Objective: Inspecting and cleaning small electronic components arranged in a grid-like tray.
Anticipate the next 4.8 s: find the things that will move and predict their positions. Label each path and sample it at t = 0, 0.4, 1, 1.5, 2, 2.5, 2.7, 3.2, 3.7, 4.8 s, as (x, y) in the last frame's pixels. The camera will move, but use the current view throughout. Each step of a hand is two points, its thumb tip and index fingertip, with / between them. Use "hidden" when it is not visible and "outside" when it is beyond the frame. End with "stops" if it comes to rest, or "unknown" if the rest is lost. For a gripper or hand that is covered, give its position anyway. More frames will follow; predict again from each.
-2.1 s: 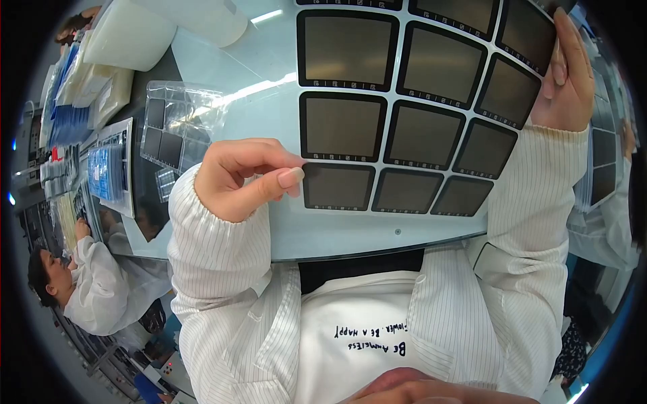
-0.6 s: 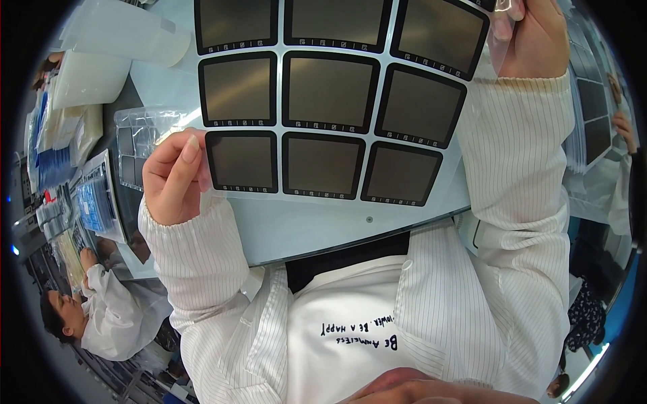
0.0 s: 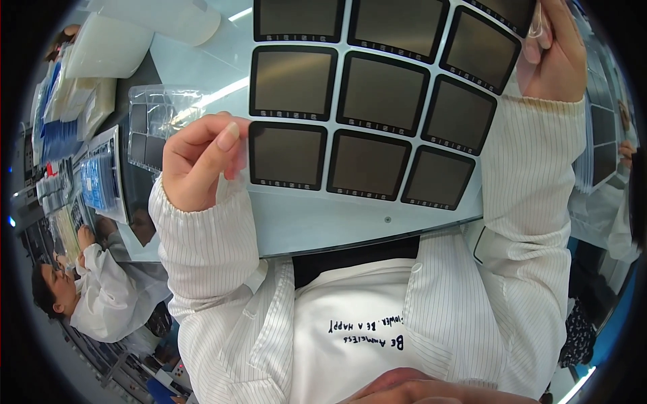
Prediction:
clear sheet with grid of dark panels: (396, 24) (379, 60) (383, 65) (382, 67) (381, 73) (376, 89) (375, 90) (377, 97) (358, 106) (328, 75)
small dark rectangular panel: (382, 93) (375, 126) (381, 130) (382, 134) (384, 141) (381, 153) (381, 153) (382, 159) (366, 158) (337, 128)
left hand: (224, 132)/(247, 131) (250, 135)/(251, 165) (271, 148)/(265, 176) (275, 156)/(264, 181) (279, 167)/(267, 187) (285, 183)/(269, 195) (288, 190)/(272, 197) (293, 202)/(272, 203) (291, 202)/(267, 206) (301, 165)/(275, 150)

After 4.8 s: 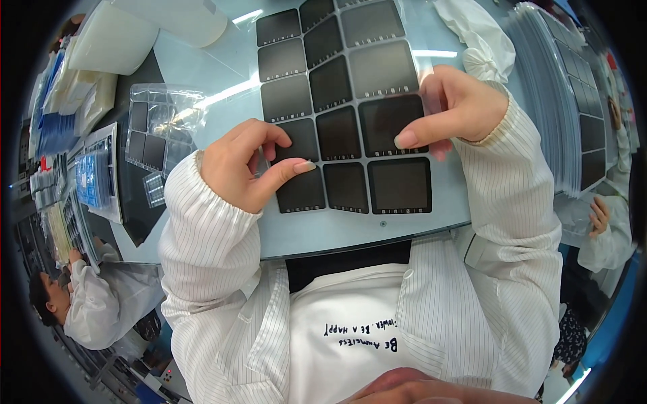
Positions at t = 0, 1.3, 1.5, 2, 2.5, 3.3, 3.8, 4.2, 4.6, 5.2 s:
clear sheet with grid of dark panels: (330, 83) (334, 78) (331, 88) (322, 97) (325, 99) (315, 100) stops
small dark rectangular panel: (338, 133) (288, 124) (239, 169) hidden hidden hidden hidden hidden hidden hidden
clear film with a few dark panels: (164, 126) (164, 126) (164, 126) (164, 126) (164, 126) (186, 100) (185, 99) (166, 108) (160, 103) (133, 145)
small dark rectangular panel: (139, 115) (139, 115) (139, 115) (139, 115) (139, 115) (144, 107) (146, 100) (118, 121) (108, 152) (99, 250)
left hand: (301, 169)/(276, 153) (276, 119)/(265, 143) (219, 179)/(218, 202) (229, 226)/(229, 224) (250, 264)/(261, 251) (167, 124)/(136, 117) (142, 115)/(140, 119) (115, 130)/(111, 136) (168, 178)/(159, 190) (133, 242)/(121, 252)
right hand: (400, 153)/(421, 146) (408, 118)/(430, 111) (402, 125)/(404, 106) (395, 135)/(382, 102) (403, 115)/(403, 111) (403, 95)/(421, 111) (400, 93)/(414, 107) (410, 81)/(415, 93) (345, 116)/(325, 37) (153, 209)/(76, 186)

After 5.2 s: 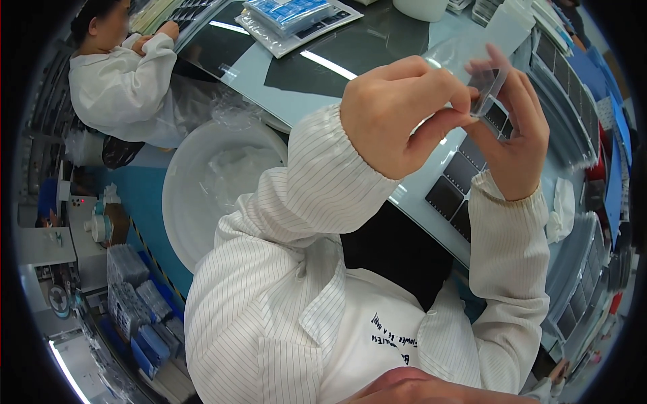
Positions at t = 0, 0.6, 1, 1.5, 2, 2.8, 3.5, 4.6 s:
clear film with a few dark panels: (465, 76) (450, 92) (426, 51) (396, 55) (403, 57) stops
small dark rectangular panel: (487, 89) (494, 115) (516, 155) (531, 190) (485, 196) stops
small wadded white cloth: (556, 226) (556, 226) (556, 226) (556, 226) (556, 226) (556, 216) (529, 205) (503, 144)
left hand: (445, 103)/(452, 97) (453, 60)/(444, 42) outside (379, 30)/(355, 2) (443, 139)/(454, 129) (429, 159)/(458, 149) (427, 159)/(455, 146) (428, 159)/(461, 138)
right hand: (456, 113)/(486, 51) (482, 134)/(501, 84) (507, 171)/(522, 130) (521, 204)/(545, 171) (478, 214)/(490, 199) (547, 205)/(558, 197) (529, 211)/(538, 203) (501, 156)/(512, 147)

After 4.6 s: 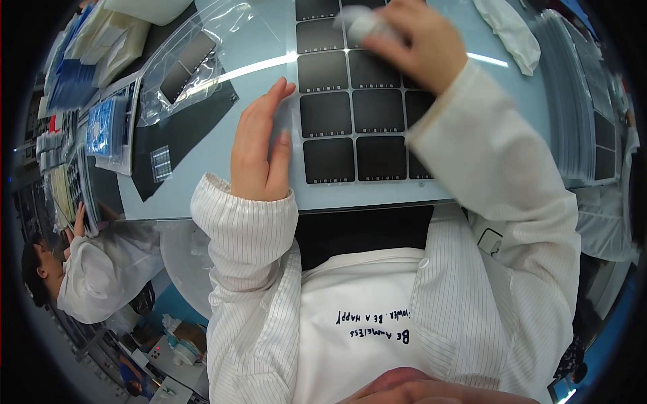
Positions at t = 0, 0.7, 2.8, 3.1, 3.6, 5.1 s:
clear sheet with grid of dark panels: (372, 69) (372, 69) (372, 69) (369, 69) (348, 125) (538, 83)
small dark rectangular panel: (378, 110) (378, 110) (378, 110) (373, 107) (340, 160) hidden
small wadded white cloth: (362, 25) (354, 171) (396, 152) (383, 156) (352, 188) hidden
left hand: (281, 139)/(287, 86) (256, 128)/(249, 92) (263, 147)/(264, 114) (296, 153)/(285, 108) (273, 213)/(273, 165) (317, 215)/(322, 167)
right hand: (364, 44)/(369, 20) (379, 174)/(373, 154) (401, 174)/(404, 149) (395, 156)/(397, 131) (372, 182)/(366, 160) (597, 190)/(594, 184)

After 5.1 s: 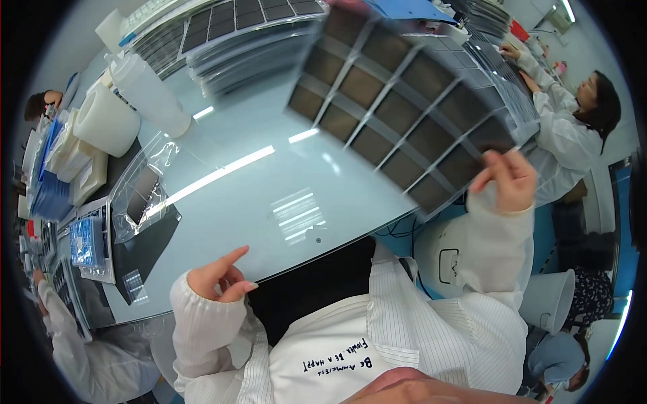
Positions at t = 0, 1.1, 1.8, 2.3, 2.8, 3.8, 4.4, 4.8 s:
clear sheet with grid of dark panels: (394, 111) (457, 78) stops
clear sheet with grid of dark panels: (253, 14) (253, 14) (253, 14) (253, 14) (253, 14) (253, 14) (248, 16) (273, 111)
left hand: (253, 288)/(245, 253) (241, 199)/(245, 191) (238, 193)/(241, 188) (240, 193)/(244, 189) (243, 199)/(246, 192) (251, 202)/(252, 196) (244, 195)/(246, 188) (196, 162)/(227, 162)
right hand: (486, 155)/(481, 154) (374, 34)/(379, 13) (297, 10)/(302, 8) (297, 16)/(298, 9) (291, 18)/(294, 9) (224, 35)/(228, 30) outside (306, 119)/(311, 117)

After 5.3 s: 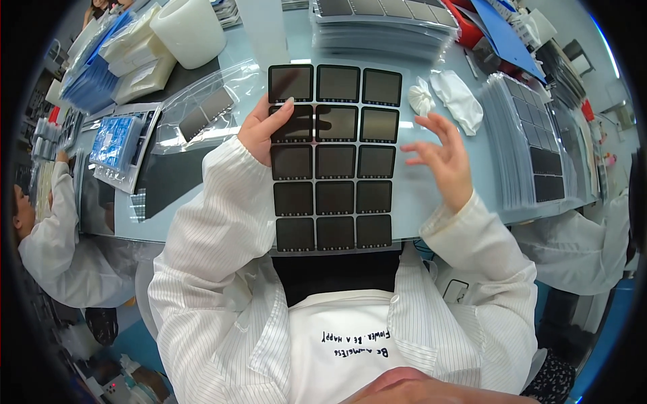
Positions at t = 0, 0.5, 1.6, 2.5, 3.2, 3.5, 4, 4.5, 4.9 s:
clear sheet with grid of dark panels: (336, 162) (358, 193) (361, 215) (349, 214) (364, 207) (359, 187) (357, 189) (359, 190) (366, 192)
left hand: (289, 99)/(296, 88) (277, 105)/(290, 95) (273, 113)/(291, 105) (258, 111)/(273, 102) (238, 118)/(292, 147) (313, 180)/(295, 195) (314, 179)/(288, 194) (314, 179)/(287, 197) (319, 180)/(302, 198)
right hand: (419, 147)/(418, 124) (416, 144)/(422, 155) (427, 171)/(439, 170) (420, 176)/(432, 179) (440, 128)/(427, 136) (445, 124)/(430, 120) (443, 121)/(437, 108) stops

